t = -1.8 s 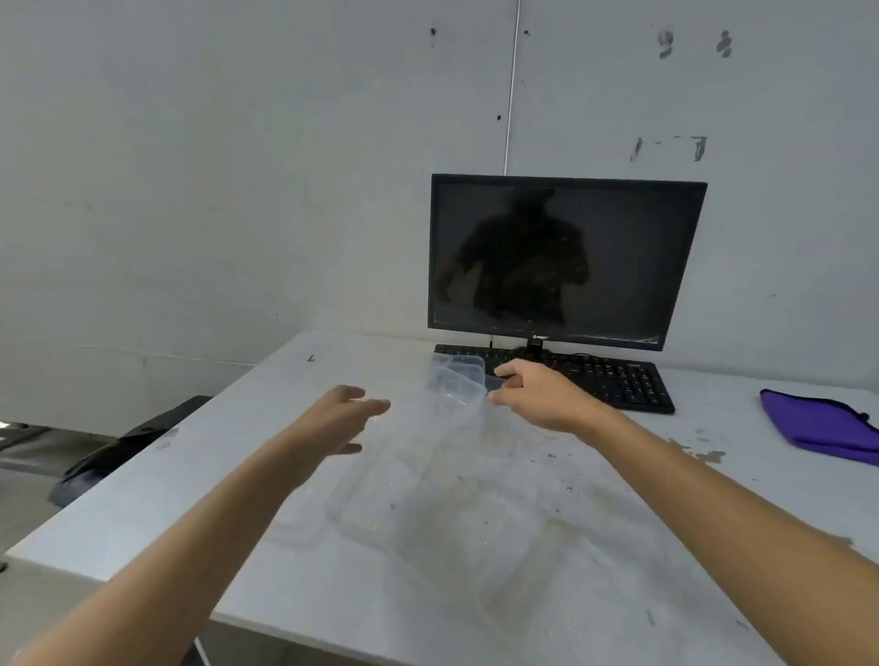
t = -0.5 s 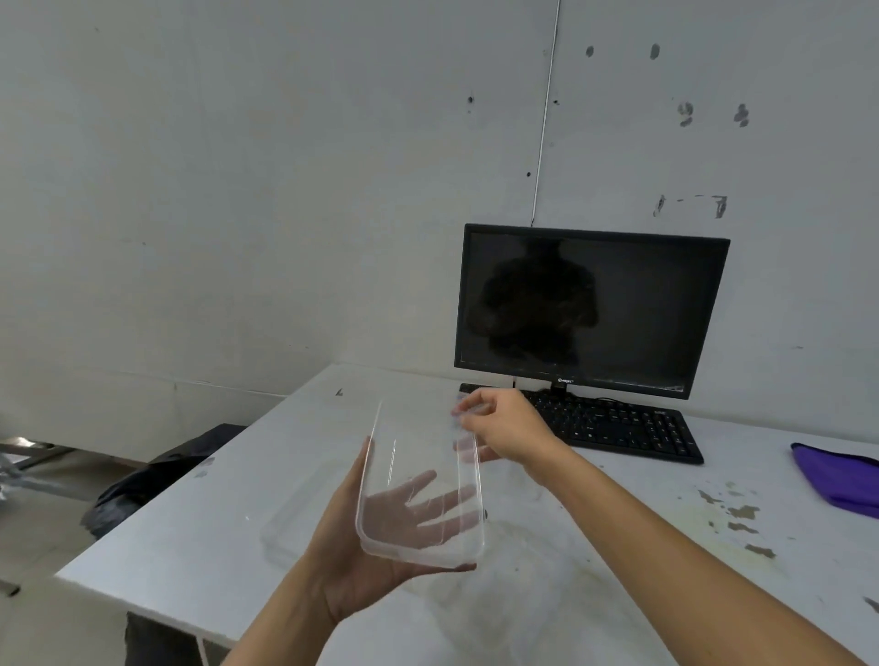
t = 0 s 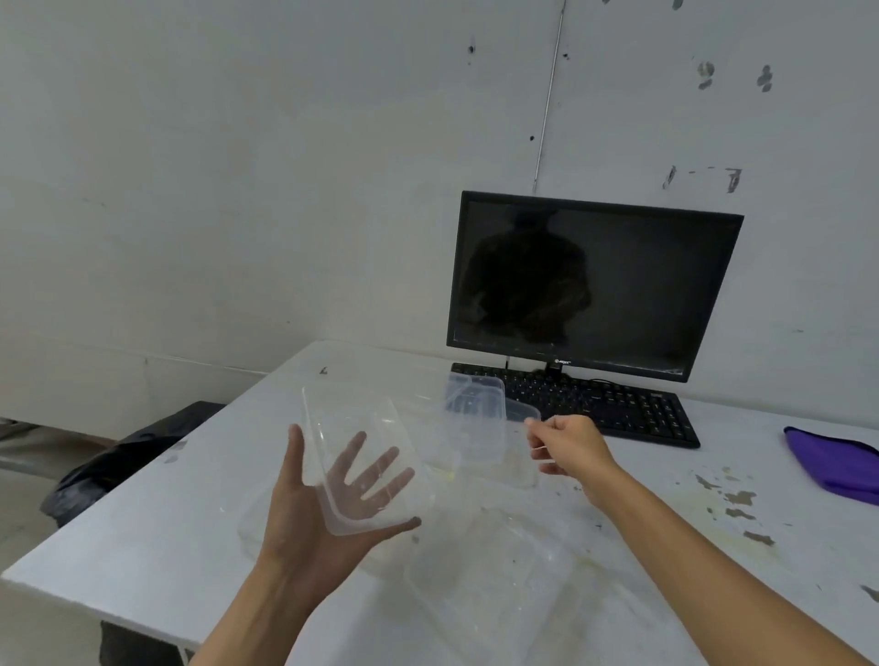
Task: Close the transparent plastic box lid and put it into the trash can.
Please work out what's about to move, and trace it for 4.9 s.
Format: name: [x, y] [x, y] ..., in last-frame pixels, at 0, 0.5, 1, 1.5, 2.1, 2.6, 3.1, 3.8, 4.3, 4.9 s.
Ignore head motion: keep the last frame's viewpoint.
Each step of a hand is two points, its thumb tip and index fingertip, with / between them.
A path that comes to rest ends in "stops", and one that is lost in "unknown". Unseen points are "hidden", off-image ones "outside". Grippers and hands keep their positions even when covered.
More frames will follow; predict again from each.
transparent plastic box: [364, 464] [332, 449] [347, 447] [366, 418] [385, 425] [432, 417] [460, 403] [271, 455] [182, 394] [166, 443]
transparent plastic lid: [475, 415] [457, 406] [450, 407] [373, 401] [389, 409] [431, 405] [459, 392] [272, 446] [181, 387] [161, 437]
left hand: [308, 424]/[378, 431] [300, 415]/[352, 417] [315, 412]/[355, 415] [355, 389]/[381, 392] [393, 394]/[403, 390] [419, 404]/[436, 416] [440, 429]/[432, 509] [192, 442]/[243, 474] [70, 456]/[63, 470] [109, 463]/[100, 477]
right hand: [532, 425]/[530, 439] [429, 397]/[444, 370] [440, 388]/[448, 404] [412, 405]/[410, 393] [405, 463]/[406, 447] [496, 412]/[467, 432] [516, 402]/[489, 419] [329, 440]/[323, 461] [218, 377]/[225, 389] [175, 406]/[197, 406]

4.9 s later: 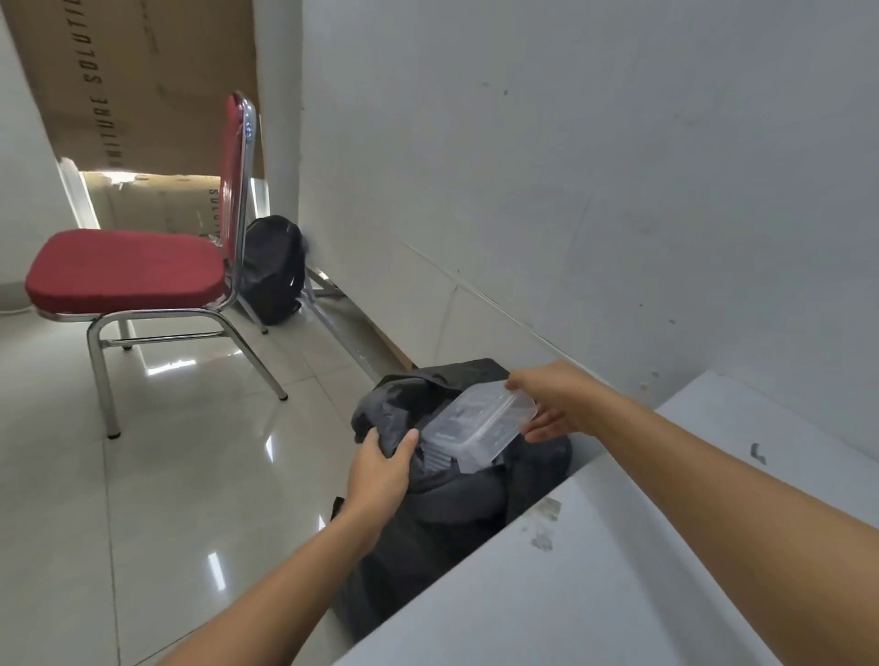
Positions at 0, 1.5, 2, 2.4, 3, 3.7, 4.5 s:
left hand: [415, 426]/[397, 427] outside outside unknown
right hand: [506, 388]/[524, 395] outside unknown

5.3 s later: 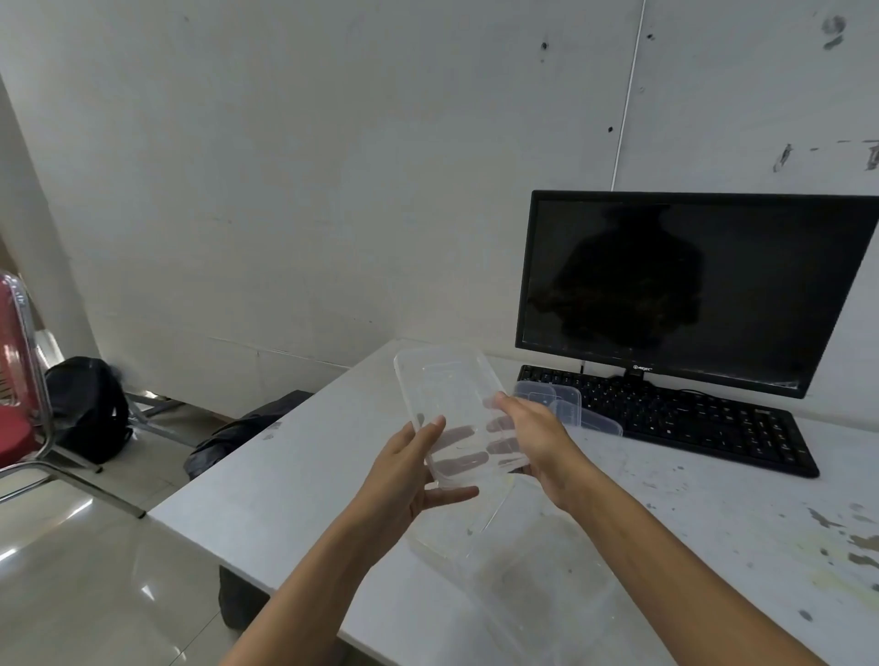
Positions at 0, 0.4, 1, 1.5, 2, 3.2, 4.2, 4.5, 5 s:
transparent plastic box: [456, 419] [449, 414] [315, 419] [273, 387] [267, 429] hidden hidden hidden hidden
transparent plastic lid: [456, 409] [449, 404] [320, 409] [278, 382] [274, 426] hidden hidden hidden hidden
transparent plastic box: [460, 525] [460, 525] [460, 525] [460, 525] [460, 525] [460, 525] [460, 525] [454, 506] [464, 450]
left hand: [445, 416]/[457, 413] [444, 444]/[448, 433] [293, 432]/[312, 434] [174, 441]/[180, 443] [203, 433]/[220, 440] [232, 399]/[243, 400] [394, 458]/[386, 441] [412, 471]/[408, 490] [413, 436]/[422, 443]
right hand: [497, 391]/[483, 400] [488, 388]/[476, 399] [355, 412]/[355, 426] [286, 366]/[299, 376] [270, 403]/[286, 406] [318, 371]/[316, 377] [553, 455]/[545, 460] [500, 484]/[500, 489] [529, 428]/[525, 417]

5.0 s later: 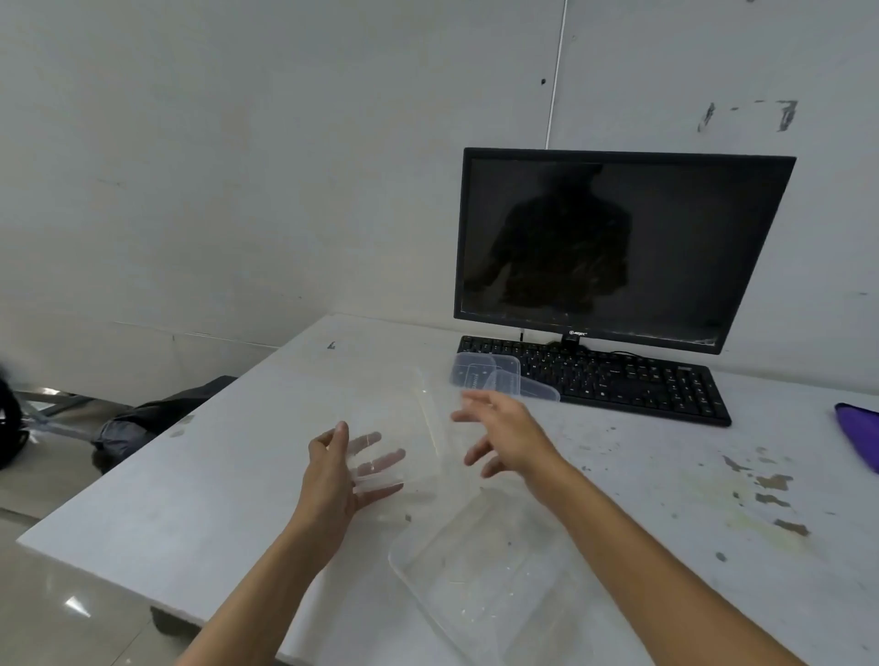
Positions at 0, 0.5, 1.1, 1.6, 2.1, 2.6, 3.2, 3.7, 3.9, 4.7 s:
transparent plastic box: [396, 433] [374, 431] [371, 425] [370, 420] [362, 417] [368, 420] [371, 409] [365, 408] [362, 407] [244, 431]
transparent plastic lid: [486, 382] [481, 386] [479, 382] [474, 336] [375, 405] [373, 411] [375, 400] [369, 401] [365, 399] [249, 417]
left hand: [341, 422]/[352, 428] [342, 425]/[342, 424] [341, 424]/[343, 422] [339, 427]/[345, 422] [333, 420]/[333, 403] [376, 433]/[346, 408] [360, 438]/[338, 408] [352, 438]/[346, 406] [351, 435]/[348, 412] [218, 440]/[246, 440]
right hand: [465, 402]/[462, 391] [458, 413]/[522, 378] [459, 409]/[522, 373] [506, 357]/[499, 347] [431, 409]/[419, 403] [428, 408]/[432, 428] [415, 405]/[428, 416] [403, 411]/[423, 409] [397, 408]/[420, 399] [301, 418]/[313, 429]

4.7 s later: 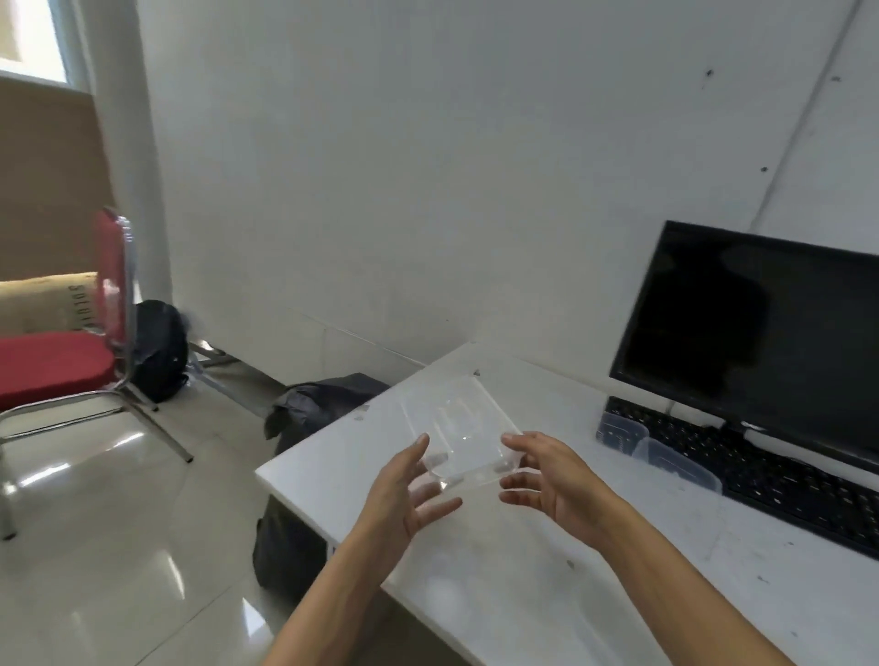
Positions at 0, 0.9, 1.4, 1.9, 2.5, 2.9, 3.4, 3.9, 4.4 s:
transparent plastic box: [459, 437] [354, 359] [334, 405] hidden hidden hidden hidden hidden hidden
transparent plastic lid: [459, 426] [353, 354] [334, 402] hidden hidden hidden hidden hidden hidden
transparent plastic box: [652, 628] [652, 628] [652, 628] [652, 628] [652, 628] [652, 628] [667, 647] [604, 557] [577, 513]
left hand: [431, 438]/[438, 443] [295, 380]/[264, 415] [295, 379]/[297, 392] [346, 372]/[340, 379] [504, 419]/[499, 421] [580, 481]/[568, 487] [616, 564]/[606, 568] [568, 512]/[569, 532] [536, 508]/[541, 504]
right hand: [498, 438]/[498, 450] [372, 342]/[376, 346] [358, 378]/[358, 385] [413, 355]/[406, 356] [571, 419]/[559, 422] [647, 487]/[642, 493] [713, 554]/[705, 569] [685, 481]/[678, 498] [668, 497]/[729, 493]

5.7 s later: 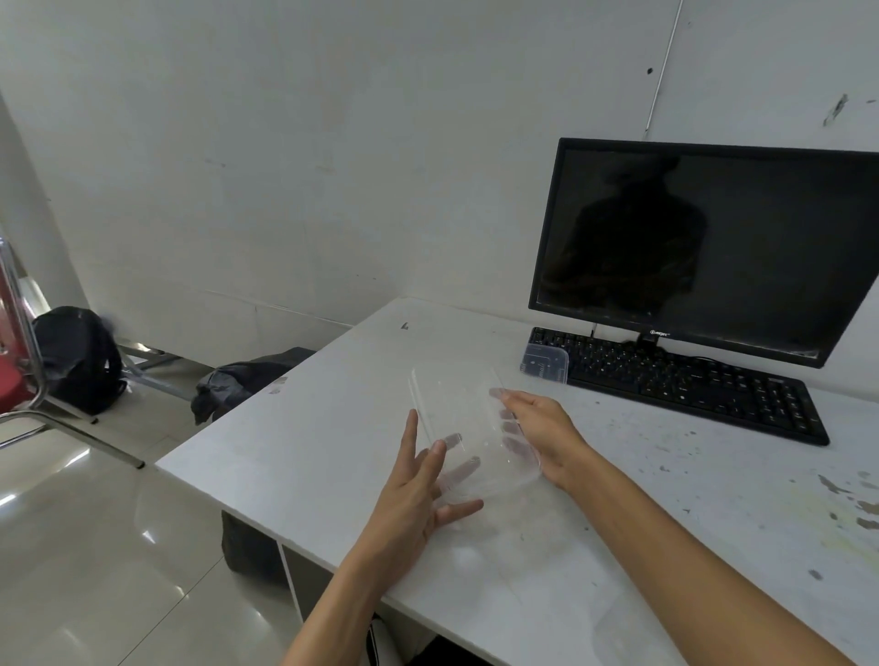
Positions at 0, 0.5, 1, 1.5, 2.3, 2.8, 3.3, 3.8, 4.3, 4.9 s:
transparent plastic box: [474, 439] [460, 435] [456, 421] [456, 417] [440, 419] [437, 421] [378, 398] [299, 333] [270, 385] hidden
transparent plastic lid: [474, 426] [458, 422] [452, 412] [450, 408] [434, 410] [430, 412] [358, 385] [276, 317] [256, 370] hidden
left hand: [449, 447]/[420, 408] [462, 472]/[423, 407] [422, 427]/[431, 414] [414, 427]/[432, 425] [440, 431]/[435, 419] [442, 448]/[438, 425] [332, 405]/[348, 412] [219, 369]/[219, 389] [229, 371]/[234, 374] [251, 352]/[248, 354]
right hand: [498, 391]/[490, 393] [489, 398]/[488, 377] [488, 386]/[481, 362] [499, 386]/[488, 373] [489, 384]/[479, 374] [482, 381]/[466, 393] [413, 391]/[407, 394] [309, 315]/[314, 317] [279, 360]/[287, 363] [311, 327]/[303, 331]

